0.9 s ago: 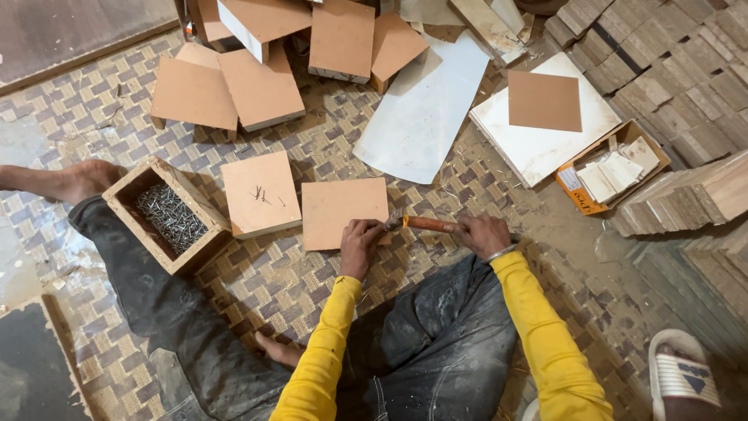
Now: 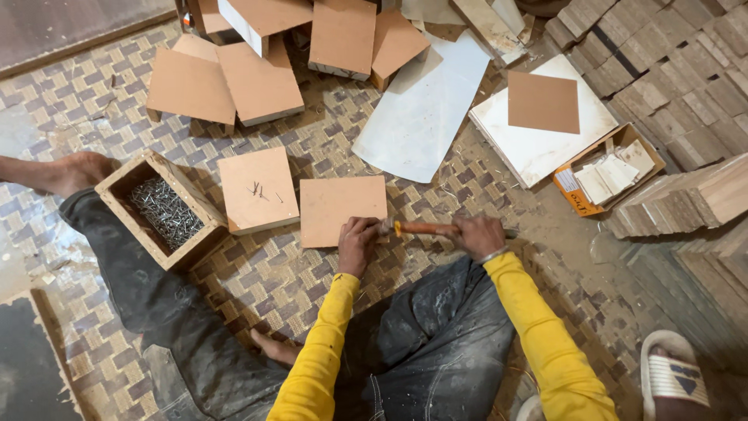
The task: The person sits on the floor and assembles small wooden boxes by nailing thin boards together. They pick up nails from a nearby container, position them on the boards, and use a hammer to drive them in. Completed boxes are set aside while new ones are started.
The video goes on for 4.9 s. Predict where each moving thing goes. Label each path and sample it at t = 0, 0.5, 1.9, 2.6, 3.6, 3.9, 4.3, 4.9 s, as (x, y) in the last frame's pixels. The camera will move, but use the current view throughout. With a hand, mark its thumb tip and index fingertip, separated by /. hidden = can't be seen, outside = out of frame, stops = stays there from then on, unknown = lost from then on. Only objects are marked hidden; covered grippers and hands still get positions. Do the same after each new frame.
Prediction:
hammer with orange-brown handle: (444, 230) (444, 220) (446, 212) (442, 218) (453, 221) (459, 228) stops
left hand: (378, 236)/(381, 226) (381, 235)/(383, 226) (377, 240)/(381, 209) (375, 239)/(381, 210) (258, 178)/(250, 166) (248, 184)/(247, 187) (275, 175)/(279, 168) (358, 195)/(359, 189)
right hand: (438, 231)/(461, 235) (449, 222)/(456, 227) (447, 212)/(463, 218) (446, 223)/(455, 218) (448, 218)/(465, 213) (449, 215)/(459, 204) (411, 202)/(429, 188) (363, 194)/(384, 167)

